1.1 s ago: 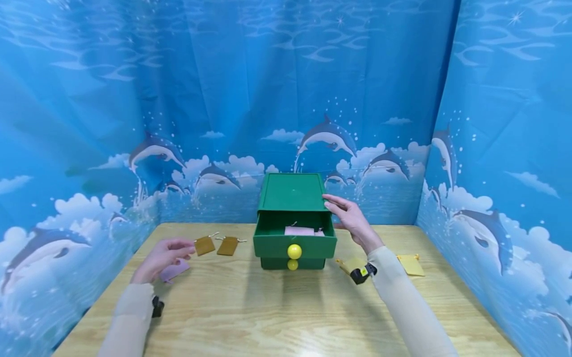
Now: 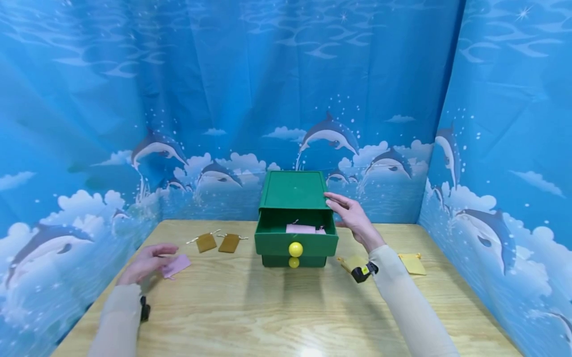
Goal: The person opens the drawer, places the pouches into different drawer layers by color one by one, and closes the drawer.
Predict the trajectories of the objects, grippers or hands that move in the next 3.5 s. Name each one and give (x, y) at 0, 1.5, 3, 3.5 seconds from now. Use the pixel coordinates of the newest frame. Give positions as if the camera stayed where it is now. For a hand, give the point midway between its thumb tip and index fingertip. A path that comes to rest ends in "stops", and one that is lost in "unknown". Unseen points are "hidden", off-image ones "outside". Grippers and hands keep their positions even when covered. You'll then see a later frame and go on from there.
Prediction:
pink drawstring pouch: (177, 265) (178, 267) (205, 242) (222, 229)
left hand: (174, 256) (172, 266) (200, 235) (215, 225)

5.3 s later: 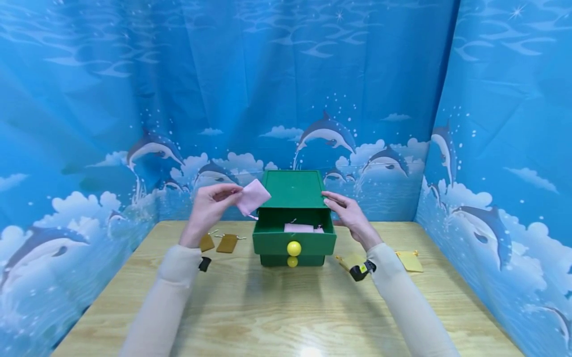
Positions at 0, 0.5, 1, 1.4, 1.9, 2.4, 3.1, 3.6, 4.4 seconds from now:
pink drawstring pouch: (252, 197) (271, 205) (279, 222) (280, 225) stops
left hand: (240, 191) (258, 199) (271, 212) (274, 216) (274, 220) (274, 213) (278, 213) (284, 221) (294, 245)

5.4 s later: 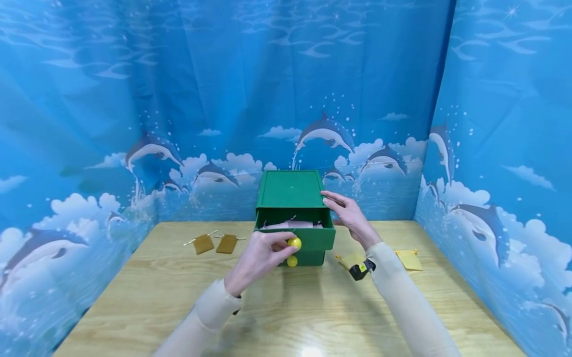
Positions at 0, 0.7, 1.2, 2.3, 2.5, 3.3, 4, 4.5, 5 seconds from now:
green drawer with yellow knob: (294, 235) (294, 226) (293, 221) stops
left hand: (298, 247) (297, 232) (296, 225) (292, 227) (294, 235) (296, 243) (296, 250) (295, 259) (295, 265)

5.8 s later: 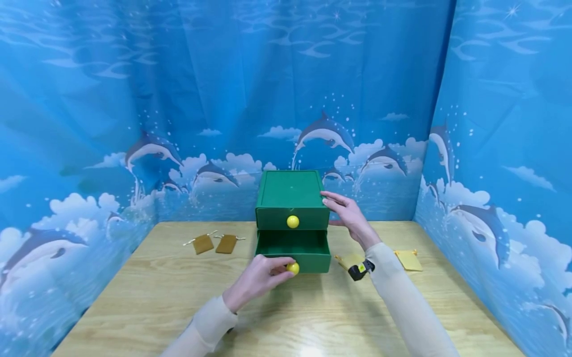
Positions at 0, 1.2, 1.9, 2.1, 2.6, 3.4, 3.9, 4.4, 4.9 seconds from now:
left hand: (295, 271) (285, 264) (255, 240) (248, 235) (238, 231) (228, 235) (226, 245) (230, 249) (231, 253)

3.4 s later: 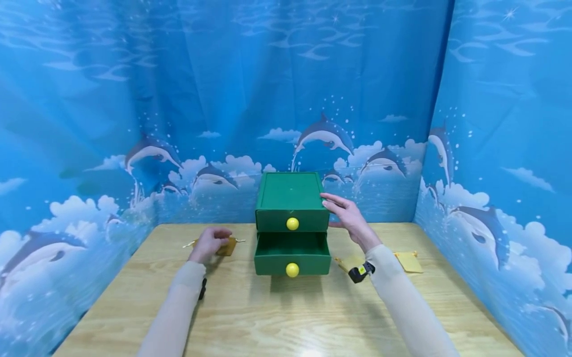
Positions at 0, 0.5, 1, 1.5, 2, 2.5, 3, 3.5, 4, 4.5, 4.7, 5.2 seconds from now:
brown drawstring pouch: (227, 247) (228, 247) (230, 252) (231, 256) (233, 259) (234, 254) (233, 247) (232, 241) (237, 241) (259, 248) (267, 247) (286, 251)
left hand: (228, 237) (226, 247) (230, 251) (231, 255) (233, 256) (235, 249) (232, 243) (230, 237) (235, 239) (256, 245) (264, 244) (276, 244)

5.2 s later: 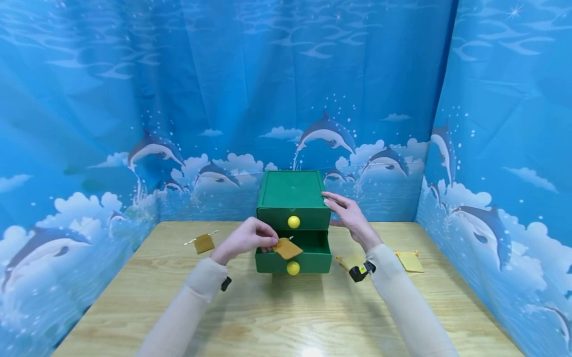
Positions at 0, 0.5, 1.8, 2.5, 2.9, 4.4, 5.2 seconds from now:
brown drawstring pouch: (287, 249) (294, 242) (305, 246) (309, 249) stops
left hand: (277, 242) (281, 239) (298, 246) (298, 242) (291, 233) (226, 225) (213, 233)

